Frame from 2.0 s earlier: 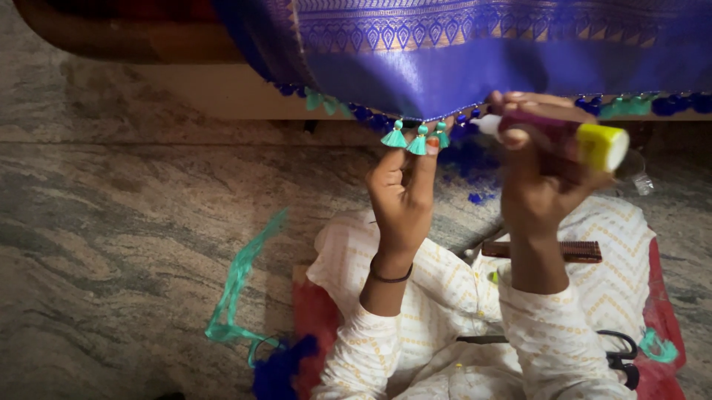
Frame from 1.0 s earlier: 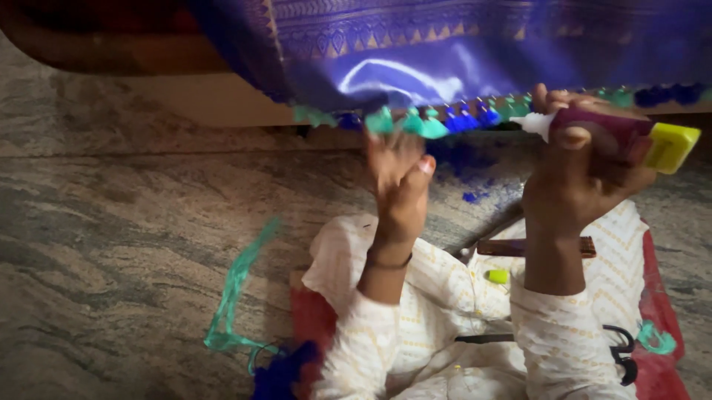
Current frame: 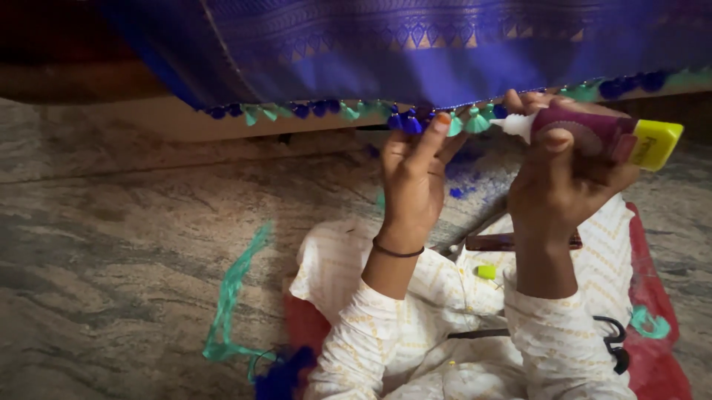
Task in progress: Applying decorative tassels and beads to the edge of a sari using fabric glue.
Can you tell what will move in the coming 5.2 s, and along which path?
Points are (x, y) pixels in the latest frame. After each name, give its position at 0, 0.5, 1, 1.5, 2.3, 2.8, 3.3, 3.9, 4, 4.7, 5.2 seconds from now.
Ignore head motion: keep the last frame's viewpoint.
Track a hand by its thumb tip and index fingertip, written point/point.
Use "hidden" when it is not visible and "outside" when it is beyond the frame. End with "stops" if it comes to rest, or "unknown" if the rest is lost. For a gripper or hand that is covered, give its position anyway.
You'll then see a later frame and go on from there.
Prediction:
purple and yellow glue bottle: (593, 133) (567, 141) (554, 124) (518, 139) (543, 137) (643, 111) (601, 135) (592, 142) (598, 147) (583, 149) (659, 136)
purple sari with tassels: (389, 51) (386, 55) (384, 55) (383, 57) (387, 60) (392, 39) (398, 46) (401, 50) (401, 52) (402, 52) (409, 47)
left hand: (440, 122)/(439, 117) (451, 137)/(447, 123) (438, 133)/(435, 115) (440, 142)/(437, 120) (445, 143)/(441, 122) (453, 125)/(459, 96) (478, 138)/(483, 121) (479, 148)/(476, 126) (478, 149)/(473, 126) (478, 149)/(476, 129) (484, 147)/(483, 133)
right hand: (563, 127)/(575, 107) (529, 140)/(541, 112) (519, 126)/(530, 100) (472, 138)/(495, 116) (499, 135)/(523, 109) (616, 118)/(637, 85) (565, 141)/(575, 115) (544, 135)/(561, 128) (549, 134)/(571, 123) (529, 145)/(555, 127) (610, 125)/(619, 122)

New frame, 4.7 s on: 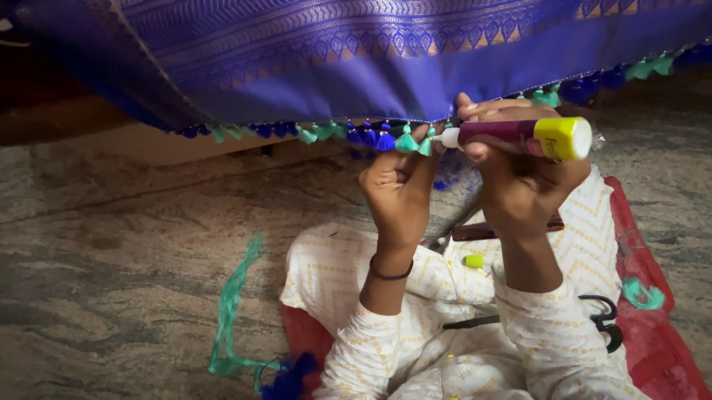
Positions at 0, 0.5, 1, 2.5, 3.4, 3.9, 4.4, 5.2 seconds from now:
purple and yellow glue bottle: (515, 137) (584, 117) (648, 101) (571, 132) (548, 125) (652, 97) (671, 97) (656, 103)
purple sari with tassels: (349, 60) (353, 55) (370, 29) (360, 48) (357, 48) (364, 39) (382, 38) (389, 36)
left hand: (435, 144)/(431, 125) (440, 142)/(438, 129) (464, 124)/(459, 80) (489, 131)/(483, 113) (470, 133)/(472, 112) (499, 134)/(491, 97) (541, 111)/(542, 94) (544, 110)/(534, 95)
right hand: (466, 138)/(488, 118) (538, 111)/(549, 106) (612, 98)/(599, 95) (520, 128)/(550, 111) (498, 132)/(526, 113) (623, 100)/(615, 86) (636, 88)/(638, 84) (608, 98)/(634, 91)

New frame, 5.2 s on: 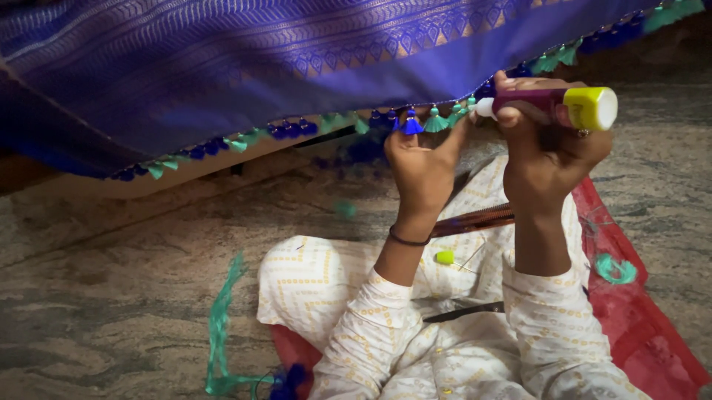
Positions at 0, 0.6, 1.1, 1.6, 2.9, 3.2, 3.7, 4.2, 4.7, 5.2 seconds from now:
purple and yellow glue bottle: (545, 107) (543, 127) (568, 135) (517, 142) (654, 110) (688, 102) (687, 92) (702, 85) (684, 90) (661, 113)
purple sari with tassels: (317, 58) (322, 77) (323, 79) (325, 69) (349, 49) (349, 49) (349, 49) (373, 43) (402, 62) (409, 71)
left hand: (467, 115)/(456, 102) (466, 122)/(443, 110) (465, 126)/(451, 113) (442, 128)/(439, 109) (528, 112)/(520, 98) (518, 101)/(511, 103) (493, 95)/(492, 76) (486, 85)/(488, 75) (544, 112)/(539, 96) (543, 122)/(536, 103)
right hand: (502, 106)/(527, 96) (495, 128)/(527, 105) (533, 130)/(571, 105) (472, 145)/(506, 119) (638, 113)/(656, 97) (670, 106)/(691, 84) (651, 108)/(681, 75) (645, 94)/(668, 59) (630, 110)/(643, 78) (598, 124)/(621, 93)

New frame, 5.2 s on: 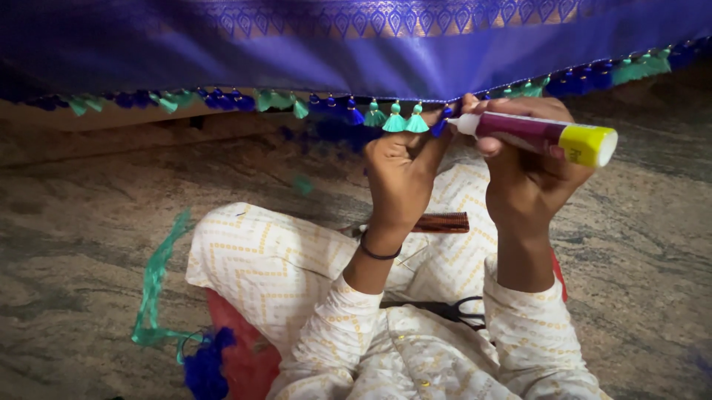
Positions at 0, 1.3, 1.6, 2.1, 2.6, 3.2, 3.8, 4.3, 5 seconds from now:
purple and yellow glue bottle: (534, 136) (635, 122) (646, 105) (615, 98) (575, 111) (565, 127) (665, 112) (710, 94) (651, 81)
purple sari with tassels: (345, 48) (351, 35) (364, 18) (367, 24) (367, 37) (359, 37) (370, 2) outside (395, 11)
left hand: (449, 125)/(448, 106) (464, 112)/(454, 139) (480, 87)/(483, 75) (487, 98)/(484, 84) (481, 114)/(476, 103) (479, 118)/(476, 104) (474, 88)/(474, 79) (533, 69)/(529, 51) (532, 87)/(532, 71)
right hand: (482, 136)/(508, 110) (584, 123)/(610, 94) (604, 102)/(620, 80) (571, 98)/(579, 77) (529, 107)/(554, 93) (514, 123)/(539, 109) (616, 105)/(652, 95) (665, 84)/(684, 74) (609, 72)/(612, 70)

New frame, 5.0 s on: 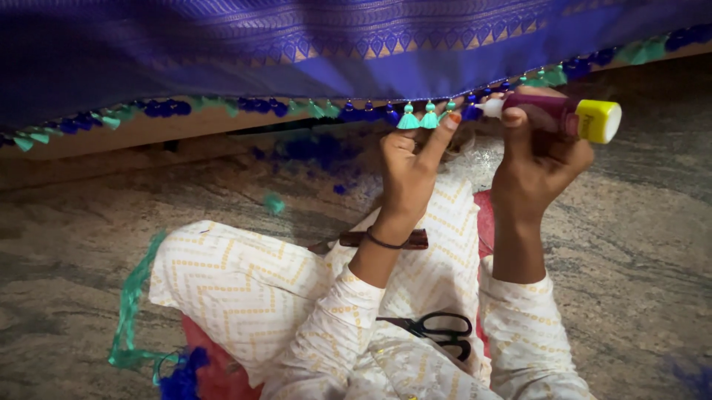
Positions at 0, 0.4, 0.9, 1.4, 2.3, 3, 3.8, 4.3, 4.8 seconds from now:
purple and yellow glue bottle: (550, 114) (554, 117) (525, 105) (525, 108) (517, 103) (700, 111) (658, 92) (677, 87) (626, 88)
purple sari with tassels: (332, 50) (328, 49) (323, 48) (320, 49) (323, 46) (406, 1) (434, 16) (431, 8) (424, 18)
left hand: (453, 120)/(455, 104) (448, 122)/(449, 100) (430, 120)/(440, 101) (431, 120)/(440, 103) (433, 120)/(444, 113) (513, 68)/(515, 56) (562, 95)/(556, 80) (544, 87)/(548, 74) (531, 92)/(533, 78)
right hand: (512, 107)/(518, 104) (510, 107)/(528, 96) (488, 104)/(504, 93) (485, 105)/(506, 88) (477, 101)/(487, 88) (672, 106)/(672, 103) (615, 83)/(625, 77) (634, 78)/(648, 68) (591, 82)/(601, 73)

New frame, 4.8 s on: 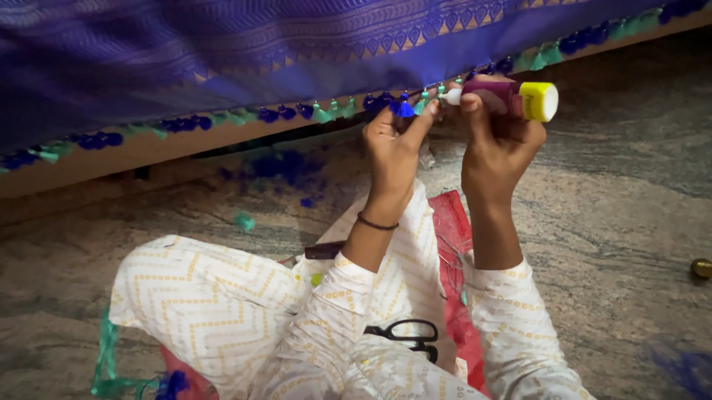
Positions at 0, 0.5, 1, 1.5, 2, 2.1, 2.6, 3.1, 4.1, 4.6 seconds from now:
purple and yellow glue bottle: (502, 99) (513, 107) (488, 116) (474, 114) (456, 118) (457, 119) (462, 121) (467, 120) (455, 116) (465, 121)
purple sari with tassels: (323, 49) (321, 53) (319, 57) (312, 56) (307, 63) (305, 63) (304, 65) (304, 64) (307, 57) (309, 53)
left hand: (432, 107)/(432, 94) (433, 109)/(434, 101) (428, 114)/(428, 101) (400, 105)/(399, 93) (399, 116)/(399, 109) (399, 117)/(398, 109) (400, 116)/(399, 110) (400, 117)/(400, 109) (387, 111)/(385, 99) (390, 114)/(385, 103)
right hand: (471, 95)/(480, 86) (481, 101)/(491, 89) (457, 111)/(484, 97) (433, 115)/(469, 91) (416, 119)/(443, 100) (415, 120)/(443, 100) (418, 122)/(448, 102) (425, 121)/(455, 102) (413, 120)/(441, 96) (421, 124)/(450, 101)

